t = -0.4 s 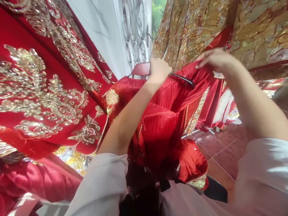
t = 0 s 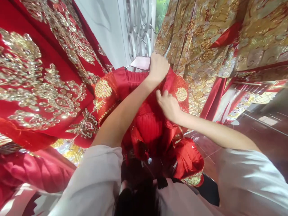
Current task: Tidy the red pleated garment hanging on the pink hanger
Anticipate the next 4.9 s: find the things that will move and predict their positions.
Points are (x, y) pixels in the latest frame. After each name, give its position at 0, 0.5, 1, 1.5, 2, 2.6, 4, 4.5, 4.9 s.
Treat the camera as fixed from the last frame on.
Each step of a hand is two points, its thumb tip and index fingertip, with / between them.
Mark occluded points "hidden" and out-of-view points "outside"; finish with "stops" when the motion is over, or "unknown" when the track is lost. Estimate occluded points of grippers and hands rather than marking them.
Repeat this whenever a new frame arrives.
red pleated skirt with gold trim: (147, 117) (144, 115) (145, 113) (147, 114) (151, 114) (153, 114) (143, 114) (144, 115) (151, 116)
left hand: (169, 64)/(166, 67) (122, 82)/(118, 75) (123, 80)/(121, 81) (150, 80)/(153, 71) (168, 68)/(167, 68) (168, 67)/(168, 68) (127, 144)/(123, 143) (135, 134)/(128, 135) unknown
right hand: (163, 98)/(158, 95) (180, 88)/(181, 78) (191, 117)/(188, 115) (168, 104)/(172, 102) (209, 91)/(208, 89) (194, 65)/(199, 65) (168, 109)/(165, 108) (178, 89)/(180, 94) (190, 70)/(192, 74)

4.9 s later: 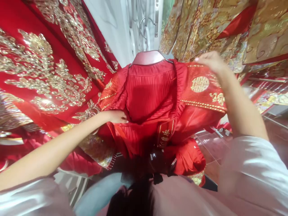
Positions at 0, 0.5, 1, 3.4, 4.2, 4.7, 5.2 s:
red pleated skirt with gold trim: (151, 111) (147, 109) (148, 108) (150, 110) (153, 109) (151, 106) (151, 105)
right hand: (193, 65)/(196, 69) (176, 73)/(173, 64) (167, 59)/(168, 66) (173, 68)/(175, 77) (145, 122)/(148, 125) (145, 130)/(149, 137) (146, 126)/(147, 130)

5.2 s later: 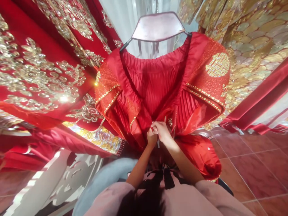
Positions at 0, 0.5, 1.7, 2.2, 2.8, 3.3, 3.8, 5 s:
red pleated skirt with gold trim: (160, 99) (159, 99) (154, 101) (154, 102) (151, 101) (152, 100) (152, 100) (151, 107)
right hand: (152, 124)/(153, 128) (154, 121)/(152, 125) (150, 108)/(151, 110) (152, 128)/(153, 132) (146, 135)/(147, 139) (156, 130)/(155, 131) (156, 122)/(156, 113) (181, 72)/(177, 60)

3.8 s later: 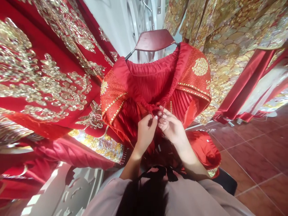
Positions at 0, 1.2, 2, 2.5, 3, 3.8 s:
red pleated skirt with gold trim: (155, 99) (157, 103) (158, 105) (157, 106) (157, 104) (159, 106)
left hand: (157, 117)/(156, 124) (123, 100)/(123, 103) (159, 87)/(151, 88) (150, 87)/(151, 88) (141, 83)/(141, 84) (141, 83)/(140, 86)
right hand: (162, 117)/(160, 110) (179, 72)/(174, 63) (150, 80)/(148, 83) (152, 83)/(147, 84) (166, 75)/(168, 78) (172, 74)/(174, 71)

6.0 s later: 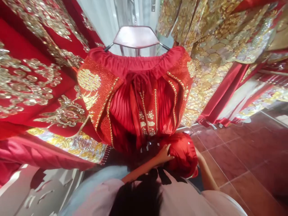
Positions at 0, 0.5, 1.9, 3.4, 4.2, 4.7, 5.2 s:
red pleated skirt with gold trim: (139, 99) (139, 99) (139, 99) (139, 99) (139, 99) (139, 99) (160, 105)
red jacket with gold embroidery: (181, 155) (182, 156) (68, 148) (53, 124) (17, 132) (50, 118) (66, 112)
left hand: (177, 160)/(170, 144) (169, 145)/(169, 135) (41, 131)/(38, 131) (95, 43)/(97, 46) (95, 91)/(88, 88) (110, 51)/(105, 47) (118, 31)/(121, 37)

